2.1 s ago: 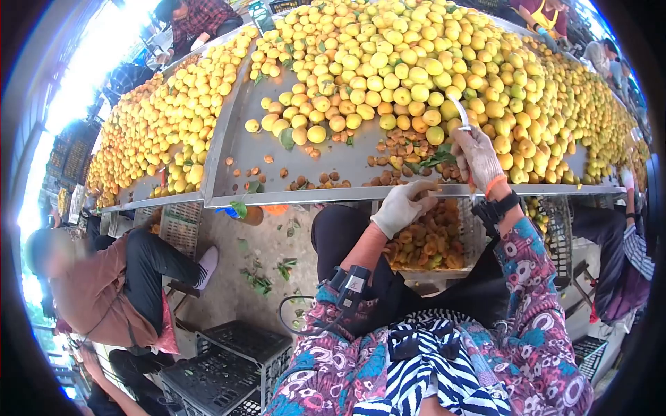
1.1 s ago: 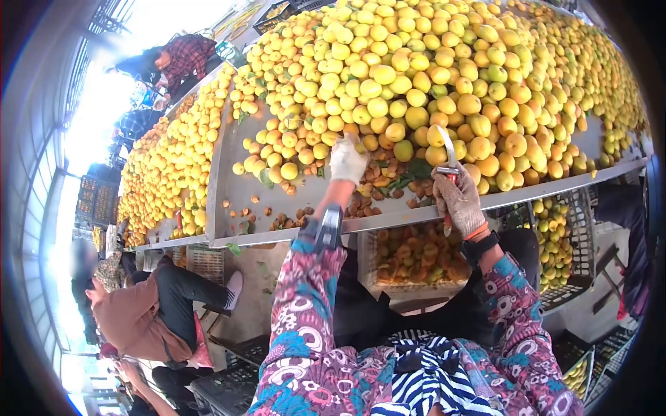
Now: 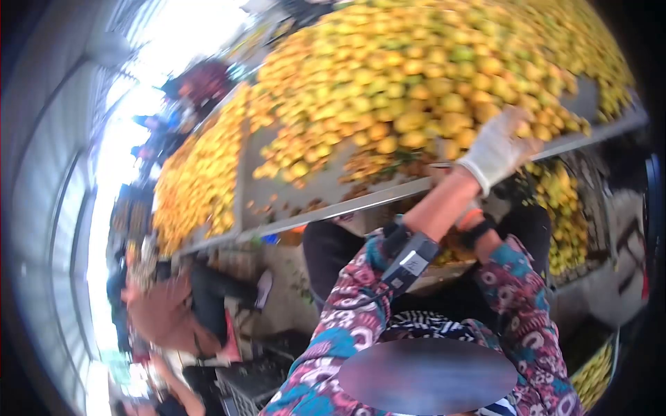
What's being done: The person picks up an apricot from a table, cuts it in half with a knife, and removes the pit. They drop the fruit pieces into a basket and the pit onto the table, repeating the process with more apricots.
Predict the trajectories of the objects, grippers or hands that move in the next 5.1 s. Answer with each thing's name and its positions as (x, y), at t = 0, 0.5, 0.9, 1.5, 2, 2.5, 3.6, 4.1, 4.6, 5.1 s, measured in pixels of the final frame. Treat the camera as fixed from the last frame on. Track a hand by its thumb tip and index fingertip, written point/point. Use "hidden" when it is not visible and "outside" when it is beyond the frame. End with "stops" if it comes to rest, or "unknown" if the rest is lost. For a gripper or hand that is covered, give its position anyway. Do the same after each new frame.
curved knife with red handle: (437, 157) (432, 165) (433, 164) (439, 172) (460, 155) (463, 181) (373, 140) (376, 141) stops
left hand: (500, 156)/(500, 138) (310, 169)/(307, 164) (314, 159)/(310, 150) (338, 171)/(342, 158) (349, 169)/(342, 157) (450, 231)/(451, 226) (399, 160)/(401, 167) (400, 159)/(401, 165) (398, 161)/(398, 163) (396, 159)/(396, 158)
right hand: (435, 168)/(432, 173) (426, 173)/(423, 176) (427, 172)/(426, 174) (435, 183)/(434, 184) (451, 167)/(448, 165) (462, 204)/(464, 185) (556, 208)/(556, 202) (555, 233)/(556, 230) (547, 223)/(550, 215) (552, 220)/(558, 214)

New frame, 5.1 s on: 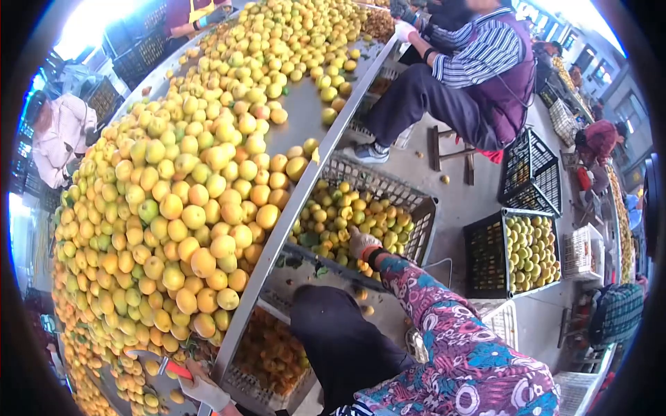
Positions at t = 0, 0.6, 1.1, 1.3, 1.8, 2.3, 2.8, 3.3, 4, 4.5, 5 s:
curved knife with red handle: (163, 363) (163, 360) (163, 358) (162, 359) (185, 402) outside (231, 403) outside outside outside outside
orange-yellow apricot: (177, 396) (177, 396) (177, 396) (177, 396) (177, 396) (177, 396) (177, 393) outside outside outside outside
left hand: (185, 362)/(184, 359) (187, 360)/(187, 359) (189, 360)/(186, 356) (190, 362)/(186, 358) (220, 399)/(222, 398) outside/(262, 414) (173, 394)/(172, 393) outside outside outside outside
right hand: (352, 242)/(353, 229) (353, 251)/(355, 232) (351, 251)/(352, 238) (348, 251)/(348, 243) (270, 409)/(253, 392) outside (233, 409)/(235, 408) outside outside outside outside

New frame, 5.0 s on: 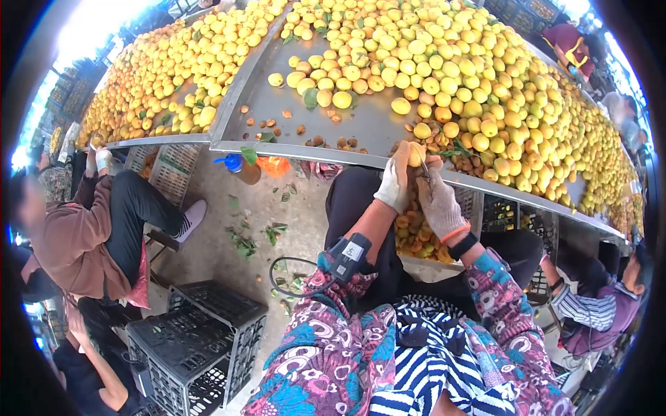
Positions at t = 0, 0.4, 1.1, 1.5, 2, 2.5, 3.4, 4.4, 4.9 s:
curved knife with red handle: (426, 170) (434, 165) (423, 165) (425, 160) (473, 163) (458, 158) (485, 184) (447, 145) (444, 134)
orange-yellow apricot: (414, 155) (420, 149) (414, 156) (423, 156) (419, 159) (438, 170) (433, 172) (411, 159) (414, 160)
left hand: (402, 142)/(423, 149) (415, 145)/(427, 139) (409, 145)/(420, 149) (420, 150)/(430, 153) (412, 148)/(424, 158) (430, 164)/(443, 158) (432, 164)/(441, 161) (397, 134)/(417, 150) (402, 136)/(421, 153)
right hand: (422, 185)/(427, 167) (430, 175)/(431, 166) (420, 174)/(425, 167) (424, 174)/(417, 179) (455, 171)/(456, 166) (447, 166)/(444, 166) (472, 189)/(469, 185) (433, 153)/(432, 149) (452, 138)/(442, 138)

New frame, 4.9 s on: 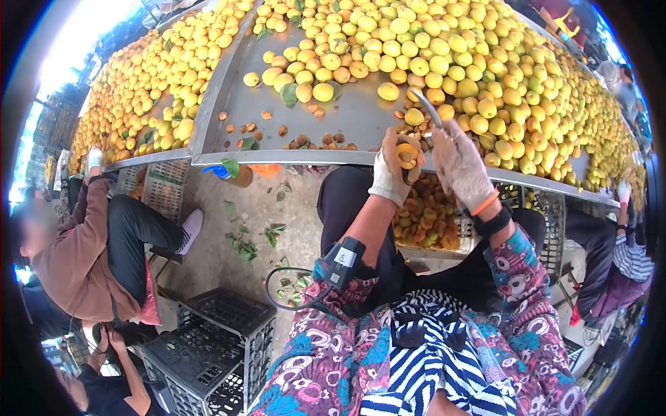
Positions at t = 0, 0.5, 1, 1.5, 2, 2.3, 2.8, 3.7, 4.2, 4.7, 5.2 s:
curved knife with red handle: (438, 125) (467, 90) (439, 99) (466, 97) (530, 147) (524, 165) (546, 176) (549, 184) (549, 179) (547, 178) (535, 171)
orange-yellow apricot: (407, 155) (416, 162) (419, 159) (421, 155) (391, 143) (392, 125) (439, 205) hidden hidden hidden hidden
left hand: (390, 129)/(414, 146) (403, 135)/(421, 147) (403, 140)/(416, 145) (420, 136)/(422, 143) (382, 114)/(397, 131) (387, 94)/(398, 113) (451, 193)/(443, 201) (417, 226)/(414, 215) (427, 220)/(426, 214) (485, 190)/(481, 190) (391, 98)/(376, 86)
right hand: (448, 129)/(436, 129) (463, 93)/(448, 93) (439, 103)/(421, 99) (465, 97)/(453, 107) (525, 149)/(512, 154) (521, 166)/(511, 172) (543, 175)/(534, 177) (545, 184)/(537, 183) (549, 181)/(540, 184) (550, 182)/(539, 177) (540, 178)/(526, 177)

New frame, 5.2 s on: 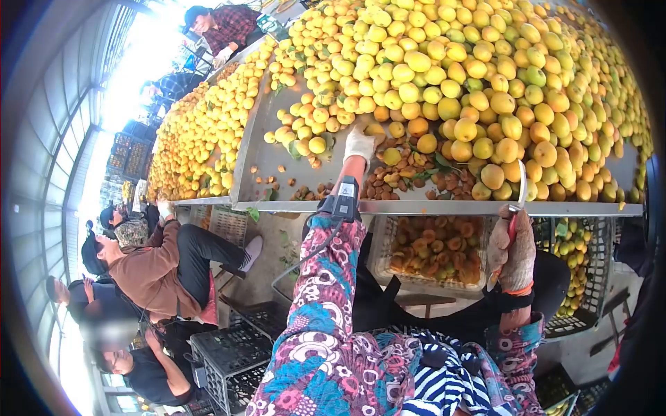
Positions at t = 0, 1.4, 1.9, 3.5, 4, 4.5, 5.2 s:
curved knife with red handle: (519, 203) (470, 202) (465, 200) (460, 201) (472, 205) (393, 201) (376, 204)
yellow apricot: (370, 129) hidden hidden (382, 180) (367, 178) (358, 172) (346, 179)
left hand: (379, 137)/(367, 126) (419, 175)/(410, 160) (409, 173)/(393, 156) (373, 167)/(381, 166) (380, 184)/(369, 169) (332, 155)/(356, 147) (312, 156)/(345, 144)
right hand: (526, 212)/(504, 212) (470, 219)/(459, 212) (465, 213)/(458, 207) (460, 220)/(451, 212) (462, 221)/(464, 217) (387, 211)/(389, 212) (371, 220)/(377, 211)

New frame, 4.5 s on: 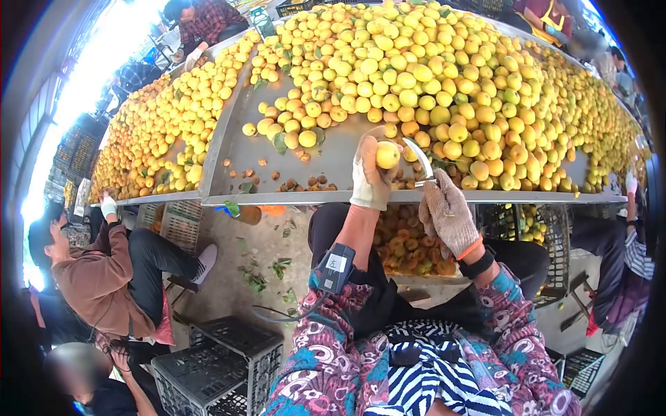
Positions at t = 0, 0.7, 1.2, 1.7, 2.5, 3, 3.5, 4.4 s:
curved knife with red handle: (429, 178) (407, 183) (401, 182) (391, 183) (398, 171) (397, 157) (388, 157) (384, 153)
yellow apricot: (387, 155) (372, 162) (362, 167) (371, 168) (385, 158) (375, 148) (376, 155) (380, 149)
left hand: (365, 136)/(384, 133) (342, 136)/(370, 131) (343, 143)/(355, 127) (341, 144)/(355, 131) (384, 147)/(388, 146) (377, 142)/(383, 142) (375, 147)/(384, 152) (372, 145)/(385, 147)
right hand: (426, 187)/(422, 189) (403, 199)/(406, 191) (398, 198)/(400, 188) (389, 200)/(392, 188) (395, 182)/(397, 166) (393, 171)/(393, 156) (390, 174)/(385, 169) (386, 166)/(384, 173)

